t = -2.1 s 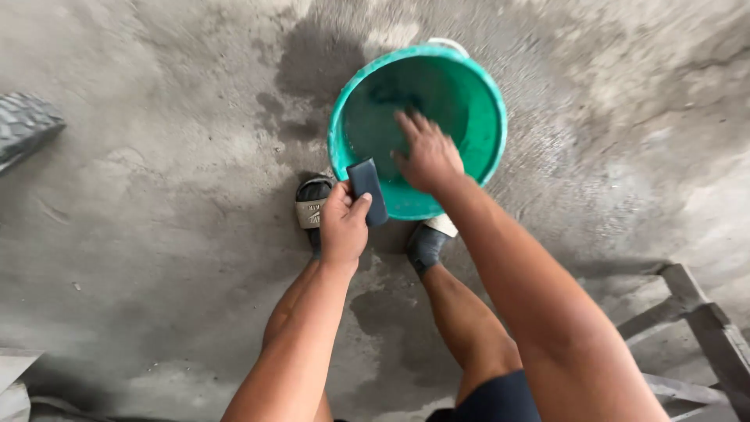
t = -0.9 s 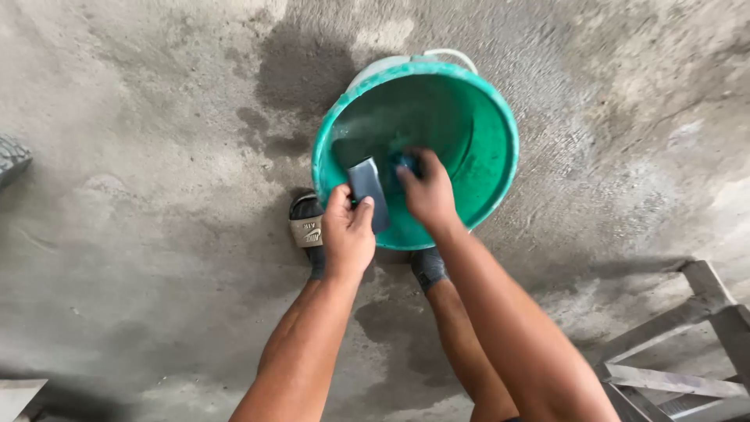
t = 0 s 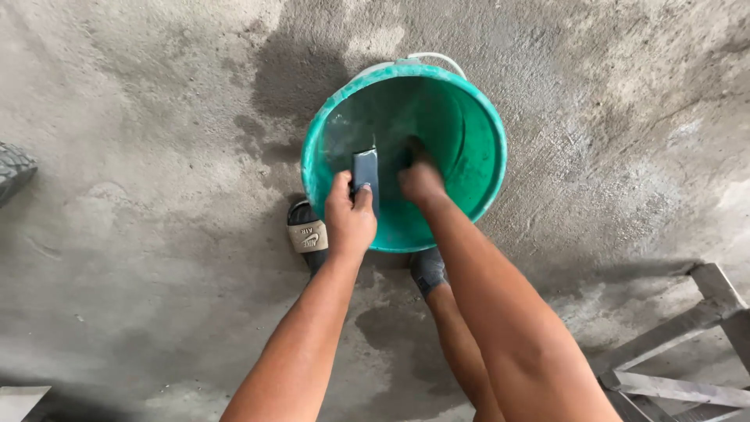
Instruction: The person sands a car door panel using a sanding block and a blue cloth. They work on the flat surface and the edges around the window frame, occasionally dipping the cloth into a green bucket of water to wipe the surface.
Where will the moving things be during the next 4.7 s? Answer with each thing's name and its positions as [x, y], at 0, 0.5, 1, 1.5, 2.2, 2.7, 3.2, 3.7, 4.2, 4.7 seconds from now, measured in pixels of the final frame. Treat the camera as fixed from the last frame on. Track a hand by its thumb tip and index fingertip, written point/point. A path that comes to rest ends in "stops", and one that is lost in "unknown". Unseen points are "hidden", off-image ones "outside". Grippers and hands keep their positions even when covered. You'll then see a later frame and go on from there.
dark sanding block: [366, 179] [370, 175] [335, 203] outside hidden outside hidden hidden hidden hidden
blue cloth: [410, 155] [414, 169] [392, 211] outside outside outside outside hidden hidden outside
left hand: [367, 186]/[360, 179] [377, 183]/[375, 177] [336, 205]/[334, 193] outside unknown
right hand: [404, 171]/[403, 141] [413, 173]/[434, 150] [398, 233]/[401, 208] outside outside outside outside unknown

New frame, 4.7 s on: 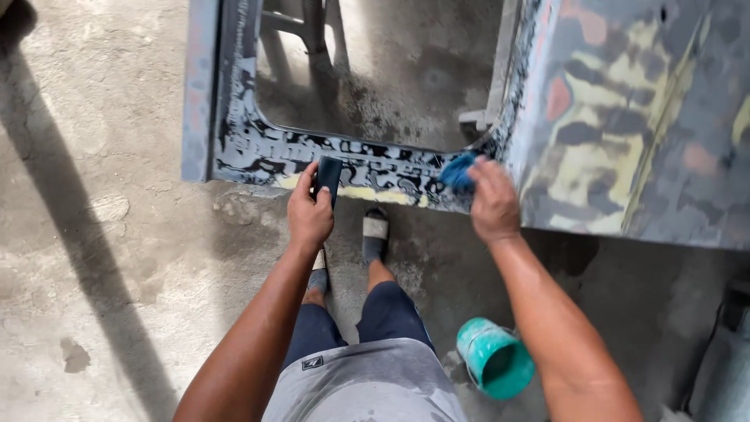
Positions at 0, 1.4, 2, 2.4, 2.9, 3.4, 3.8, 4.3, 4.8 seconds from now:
dark sanding block: [327, 183] [447, 184] [444, 194] [414, 186] [450, 205] [423, 192] [463, 194] [468, 188] [446, 202]
blue cloth: [462, 172] [532, 149] stops
left hand: [324, 188]/[315, 162] [442, 207]/[458, 180] [460, 224]/[467, 196] [448, 216]/[433, 181] [471, 257]/[474, 215] [461, 230]/[449, 193] [487, 240]/[485, 201] [497, 233]/[490, 191] [474, 243]/[467, 203]
right hand: [483, 185]/[472, 171] [516, 156]/[543, 130] stops

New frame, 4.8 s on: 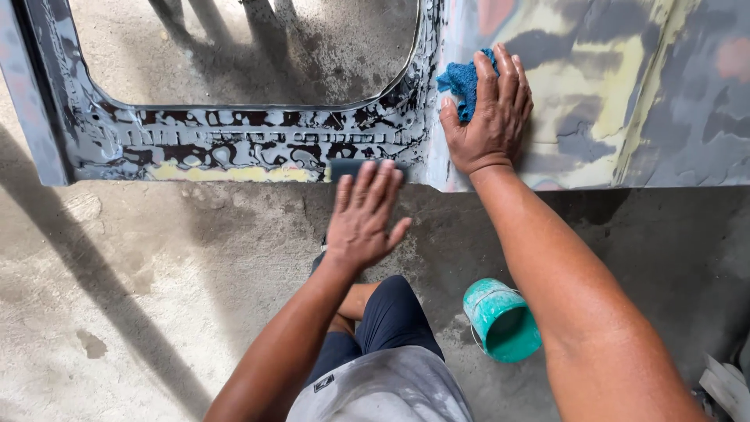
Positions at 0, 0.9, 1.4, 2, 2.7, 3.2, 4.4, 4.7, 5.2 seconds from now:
dark sanding block: [367, 172] [350, 170] [299, 159] [315, 158] [295, 152] [344, 164] [297, 169] [318, 156] [340, 178]
left hand: [408, 220]/[394, 170] [396, 211]/[374, 161] [355, 182]/[322, 144] [353, 173]/[318, 136] [362, 194]/[334, 149] [387, 211]/[365, 162] [362, 207]/[343, 165] [381, 197]/[359, 155] [367, 215]/[349, 174]

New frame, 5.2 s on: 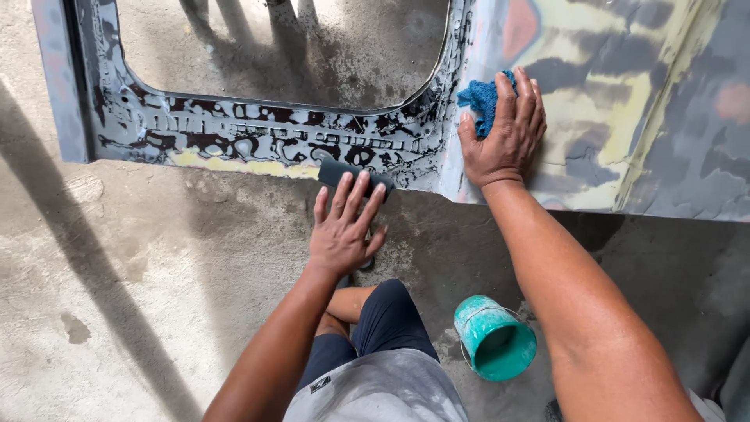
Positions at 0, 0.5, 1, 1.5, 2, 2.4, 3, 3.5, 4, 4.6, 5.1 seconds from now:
dark sanding block: [355, 179] [325, 173] [326, 155] [331, 126] [352, 125] [397, 125] [329, 128] [376, 139] [382, 138] [389, 136] [359, 159]
left hand: [378, 218]/[364, 176] [365, 202]/[334, 165] [383, 189]/[361, 151] [390, 170]/[366, 123] [408, 178]/[393, 127] [430, 169]/[411, 116] [389, 177]/[373, 128] [426, 196]/[408, 140] [428, 193]/[413, 136] [434, 185]/[417, 126] [409, 181]/[376, 132]

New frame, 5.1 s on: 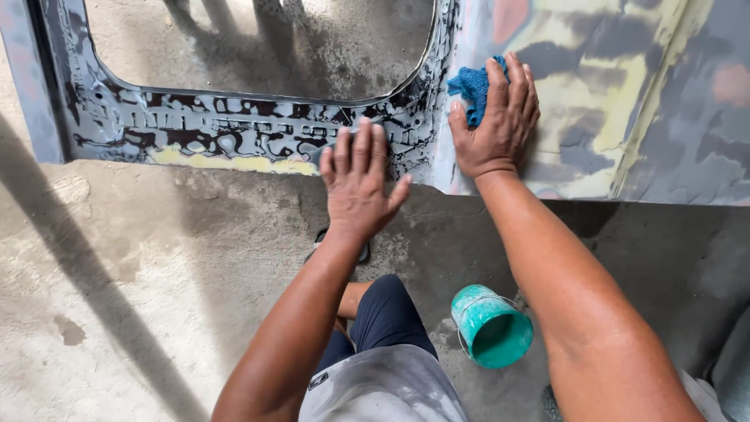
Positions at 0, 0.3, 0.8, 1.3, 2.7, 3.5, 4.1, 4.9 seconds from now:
dark sanding block: [347, 150] [345, 140] [373, 162] [397, 167] [443, 157] [443, 152] [439, 191] [444, 171]
left hand: [400, 172]/[363, 122] [346, 167]/[349, 131] [371, 191]/[396, 160] [403, 195]/[421, 168] [452, 188]/[446, 153] [453, 178]/[441, 149] [449, 210]/[440, 181] [454, 194]/[441, 160]
right hand: [455, 104]/[493, 60] [457, 103]/[493, 59] [457, 103]/[493, 57] [459, 104]/[494, 59] [456, 104]/[495, 58] [471, 95]/[493, 61] stops

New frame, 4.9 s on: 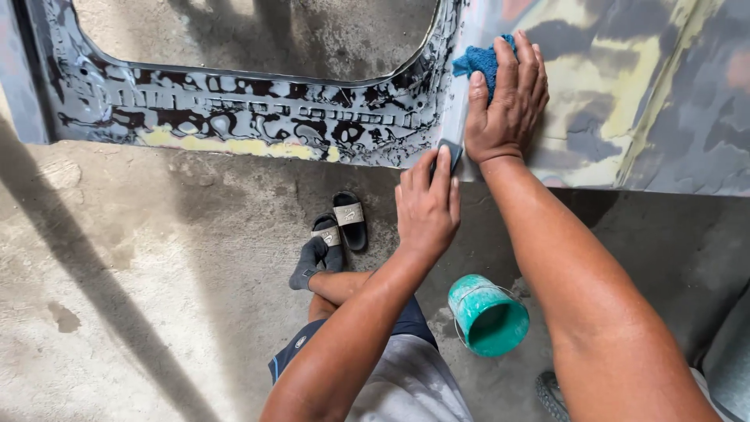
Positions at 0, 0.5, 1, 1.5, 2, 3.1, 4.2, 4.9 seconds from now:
dark sanding block: [446, 157] [427, 156] [413, 156] [409, 153] [413, 152] [398, 145] [371, 116] [373, 131]
left hand: [456, 182]/[444, 146] [424, 181]/[417, 147] [395, 174]/[408, 140] [392, 165]/[403, 136] [398, 160]/[412, 135] [387, 162]/[401, 137] [367, 132]/[366, 101] [384, 146]/[387, 105]
right hand: [477, 76]/[500, 41] [472, 78]/[501, 39] [465, 80]/[500, 39] [466, 82]/[499, 39] stops

